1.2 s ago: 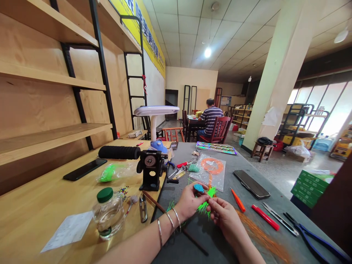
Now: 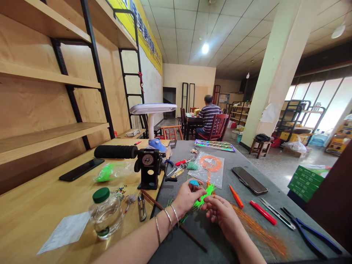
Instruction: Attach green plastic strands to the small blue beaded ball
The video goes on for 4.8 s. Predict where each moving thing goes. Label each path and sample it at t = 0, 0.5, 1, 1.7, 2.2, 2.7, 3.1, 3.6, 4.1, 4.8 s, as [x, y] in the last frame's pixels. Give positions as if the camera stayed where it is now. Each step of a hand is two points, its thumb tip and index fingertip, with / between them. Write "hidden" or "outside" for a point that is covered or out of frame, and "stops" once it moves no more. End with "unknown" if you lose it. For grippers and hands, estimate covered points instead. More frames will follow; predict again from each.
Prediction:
bunch of green plastic strands: [205, 196] [206, 195] [206, 195] [206, 196] [206, 196] [206, 196] [206, 195] [208, 203] [208, 201] [209, 196]
left hand: [209, 191]/[203, 185] [210, 192]/[203, 186] [210, 193]/[204, 186] [208, 191]/[203, 185] [210, 195]/[205, 188] [207, 190]/[202, 184] [209, 193]/[204, 187] [212, 210]/[212, 202] [211, 202]/[212, 199] [210, 196]/[208, 197]
right hand: [206, 197]/[205, 201] [204, 199]/[205, 202] [203, 200]/[204, 202] [202, 201]/[205, 205] [203, 199]/[206, 203] [204, 199]/[206, 204] [204, 200]/[205, 203] [210, 184]/[209, 189] [213, 186]/[211, 189] [213, 197]/[213, 188]

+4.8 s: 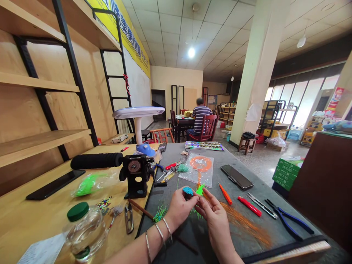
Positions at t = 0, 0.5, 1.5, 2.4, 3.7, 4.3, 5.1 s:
red stick lighter: [250, 206] [250, 206] [249, 203] [210, 206] [247, 204] [250, 211] [250, 211]
right hand: [202, 197]/[202, 188] [200, 198]/[201, 189] [250, 204]/[247, 206] [209, 192]/[206, 210] [237, 196]/[241, 200] [202, 192]/[202, 197] [202, 193]/[201, 195]

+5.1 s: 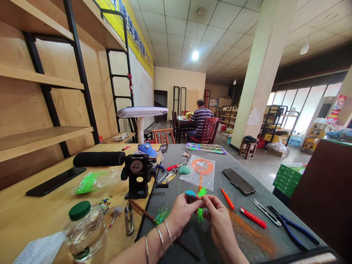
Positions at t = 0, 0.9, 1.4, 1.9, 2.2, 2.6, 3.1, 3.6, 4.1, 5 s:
left hand: [205, 200]/[201, 201] [198, 200]/[200, 207] [204, 200]/[200, 201] [202, 198]/[198, 200] [202, 197]/[199, 200] [202, 197]/[197, 201] [204, 200]/[199, 204] [206, 200]/[202, 202] [194, 190]/[194, 192] [183, 180]/[185, 177]
right hand: [204, 196]/[203, 199] [202, 196]/[201, 201] [202, 198]/[203, 202] [202, 201]/[202, 197] [202, 201]/[202, 196] [203, 201]/[202, 196] [204, 199]/[204, 195] [203, 200]/[200, 198] [190, 208]/[194, 216] [197, 205]/[199, 213]

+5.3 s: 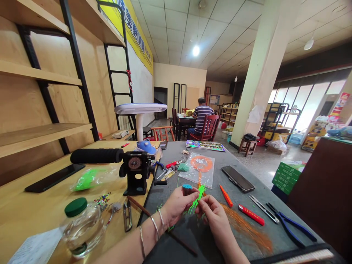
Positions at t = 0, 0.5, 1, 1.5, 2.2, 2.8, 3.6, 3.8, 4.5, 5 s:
left hand: [201, 194]/[199, 195] [193, 184]/[188, 188] [191, 180]/[184, 185] [202, 193]/[197, 197] [186, 197]/[187, 199] [185, 200]/[187, 202] [189, 195]/[188, 196] [196, 193]/[192, 196] [199, 197]/[195, 200] [201, 199]/[198, 200]
right hand: [199, 200]/[199, 207] [195, 199]/[196, 206] [196, 201]/[197, 208] [199, 197]/[197, 197] [203, 198]/[204, 205] [201, 199]/[203, 207] [198, 201]/[200, 209] stops

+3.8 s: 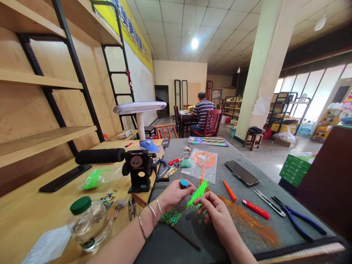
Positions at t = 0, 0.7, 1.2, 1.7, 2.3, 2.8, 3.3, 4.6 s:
left hand: [198, 189]/[194, 192] [201, 192]/[197, 195] [203, 195]/[200, 195] [202, 192]/[200, 193] [208, 202]/[207, 205] [205, 198]/[202, 197] stops
right hand: [200, 197]/[201, 204] [200, 196]/[201, 202] [201, 194]/[202, 202] [202, 194]/[200, 196] [212, 190]/[212, 193] [208, 196]/[209, 201] [206, 202]/[209, 206] [202, 197]/[205, 203]

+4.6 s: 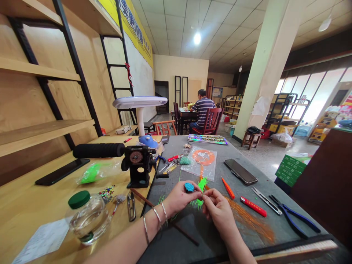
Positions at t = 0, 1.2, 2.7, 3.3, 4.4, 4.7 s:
right hand: [201, 193]/[204, 199] [202, 193]/[201, 191] [203, 191]/[201, 198] [204, 193]/[200, 194] [202, 192]/[205, 198] [203, 191]/[204, 197]

